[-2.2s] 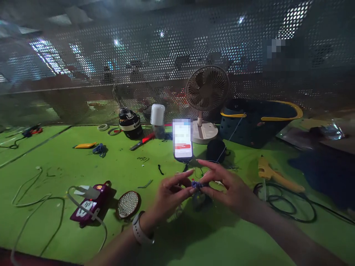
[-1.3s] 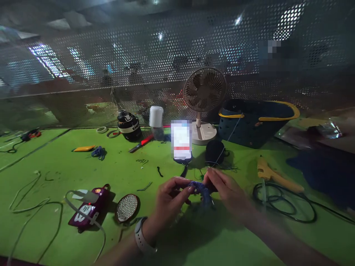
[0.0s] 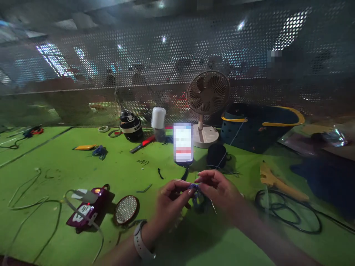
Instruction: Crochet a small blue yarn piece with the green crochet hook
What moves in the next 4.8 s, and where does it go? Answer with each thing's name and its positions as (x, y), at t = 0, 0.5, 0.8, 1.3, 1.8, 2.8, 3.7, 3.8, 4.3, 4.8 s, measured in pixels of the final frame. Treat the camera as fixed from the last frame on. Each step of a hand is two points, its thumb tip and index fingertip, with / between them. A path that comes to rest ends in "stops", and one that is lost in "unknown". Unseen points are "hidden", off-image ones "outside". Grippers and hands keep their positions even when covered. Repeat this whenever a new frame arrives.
small blue crocheted yarn piece: (197, 191) (197, 188) (197, 188) (195, 191) (195, 189) (198, 204) (200, 196) stops
left hand: (194, 193)/(191, 189) (193, 189)/(191, 188) (194, 193)/(193, 185) (190, 190)/(190, 186) (192, 192)/(190, 180) (205, 216)/(190, 198) (198, 200)/(198, 191) (195, 197)/(197, 191) (192, 198)/(199, 191) (190, 196)/(195, 191)
right hand: (201, 181)/(198, 177) (197, 188)/(198, 174) (199, 187)/(197, 172) (198, 194)/(192, 180) (199, 192)/(195, 174) (201, 207)/(190, 178) (197, 194)/(192, 170) (198, 195)/(192, 170) (201, 196)/(195, 191) (195, 196)/(194, 195)

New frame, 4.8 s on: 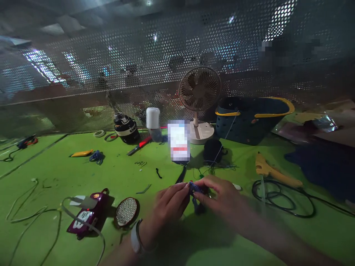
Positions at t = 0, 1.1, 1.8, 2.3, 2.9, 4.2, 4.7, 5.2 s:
small blue crocheted yarn piece: (196, 190) (195, 190) (193, 187) (192, 184) (192, 186) (190, 184) (192, 188) (198, 195)
left hand: (188, 193)/(191, 187) (193, 190)/(189, 195) (191, 193)/(187, 188) (188, 186)/(186, 179) (187, 186)/(185, 181) (186, 187)/(183, 178) (189, 188)/(186, 183) (198, 199)/(189, 195)
right hand: (192, 192)/(191, 191) (195, 195)/(190, 185) (195, 190)/(194, 188) (196, 188)/(194, 187) (193, 189)/(190, 183) (194, 187)/(190, 184) (192, 192)/(190, 190) (201, 199)/(196, 196)

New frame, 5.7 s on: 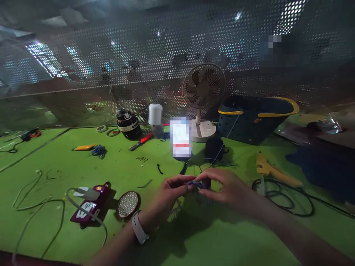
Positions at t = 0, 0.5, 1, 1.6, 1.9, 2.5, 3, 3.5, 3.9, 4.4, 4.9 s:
small blue crocheted yarn piece: (198, 185) (197, 180) (192, 182) (197, 190) (195, 184) (195, 184) (193, 179) (192, 179) (192, 179) (196, 183) (199, 188)
left hand: (197, 188)/(195, 179) (193, 182)/(189, 178) (191, 184)/(188, 178) (199, 196)/(193, 186) (196, 185)/(191, 180) (190, 181)/(187, 180) (187, 178)/(184, 175) (188, 179)/(184, 175) (190, 180)/(185, 177) (191, 183)/(187, 179) (199, 193)/(192, 184)
right hand: (200, 192)/(195, 185) (198, 183)/(192, 173) (193, 186)/(189, 180) (199, 200)/(194, 190) (197, 193)/(194, 178) (202, 168)/(200, 166) (198, 175)/(196, 159) (197, 182)/(191, 178) (194, 184)/(191, 179) (196, 186)/(193, 181) (201, 195)/(194, 189)

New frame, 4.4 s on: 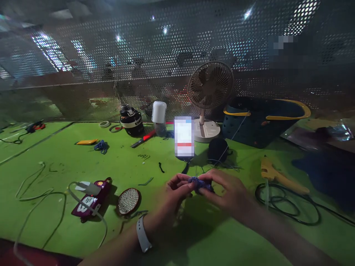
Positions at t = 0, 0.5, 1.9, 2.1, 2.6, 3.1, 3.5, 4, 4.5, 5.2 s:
small blue crocheted yarn piece: (199, 184) (202, 189) (193, 182) (194, 182) (205, 196) (200, 185) (200, 186) (188, 172) (201, 187) (195, 181)
left hand: (194, 184)/(190, 180) (203, 194)/(195, 185) (193, 179)/(186, 178) (194, 182)/(186, 171) (204, 201)/(204, 192) (199, 189)/(197, 179) (197, 186)/(196, 177) (185, 178)/(185, 171) (192, 205)/(200, 199) (190, 184)/(188, 177)
right hand: (199, 187)/(196, 182) (204, 197)/(197, 190) (199, 187)/(193, 180) (196, 190)/(193, 183) (209, 199)/(203, 199) (199, 194)/(198, 183) (202, 197)/(199, 182) (207, 165)/(209, 174) (213, 178)/(210, 147) (200, 186)/(192, 180)

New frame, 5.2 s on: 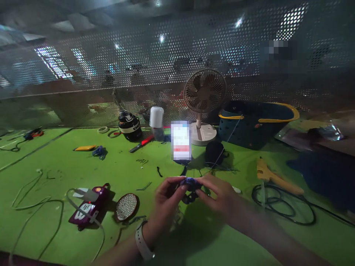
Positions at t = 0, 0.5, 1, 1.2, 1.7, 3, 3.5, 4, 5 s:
small blue crocheted yarn piece: (191, 184) (188, 184) (190, 184) (194, 185) (199, 201) (193, 188) (192, 186) (190, 184) (195, 198)
left hand: (186, 187)/(184, 181) (187, 180)/(183, 176) (188, 182)/(185, 179) (187, 182)/(186, 180) (200, 208)/(199, 198) (190, 184)/(187, 181) (190, 183)/(186, 179) (190, 185)/(186, 180) (201, 209)/(198, 197)
right hand: (196, 189)/(188, 184) (194, 194)/(191, 193) (191, 187)/(192, 194) (195, 187)/(196, 196) (204, 205)/(209, 213) (198, 188)/(197, 195) (195, 186)/(188, 188) (189, 190)/(186, 189) (202, 208)/(202, 210)

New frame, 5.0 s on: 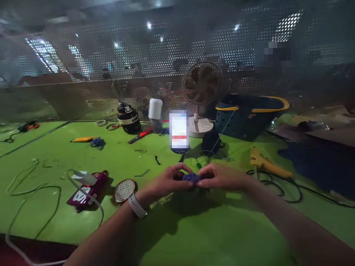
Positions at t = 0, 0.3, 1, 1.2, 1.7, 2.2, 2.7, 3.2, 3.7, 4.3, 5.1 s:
small blue crocheted yarn piece: (191, 179) (189, 170) (186, 165) (185, 164) (184, 163) (192, 175) (191, 179) (189, 172) (194, 172) (188, 166) (185, 163)
left hand: (197, 186)/(194, 178) (194, 174)/(191, 167) (189, 166)/(185, 161) (187, 163)/(182, 159) (186, 163)/(180, 160) (188, 167)/(190, 169) (195, 182)/(194, 171) (192, 172)/(191, 168) (193, 174)/(190, 169) (186, 164)/(184, 161) (184, 162)/(181, 159)
right hand: (198, 187)/(198, 191) (195, 174)/(198, 179) (193, 171)/(193, 171) (191, 172)/(191, 169) (190, 170)/(188, 167) (199, 176)/(198, 177) (197, 181)/(195, 180) (195, 176)/(193, 169) (202, 150)/(202, 156) (195, 168)/(197, 170) (191, 169)/(189, 169)

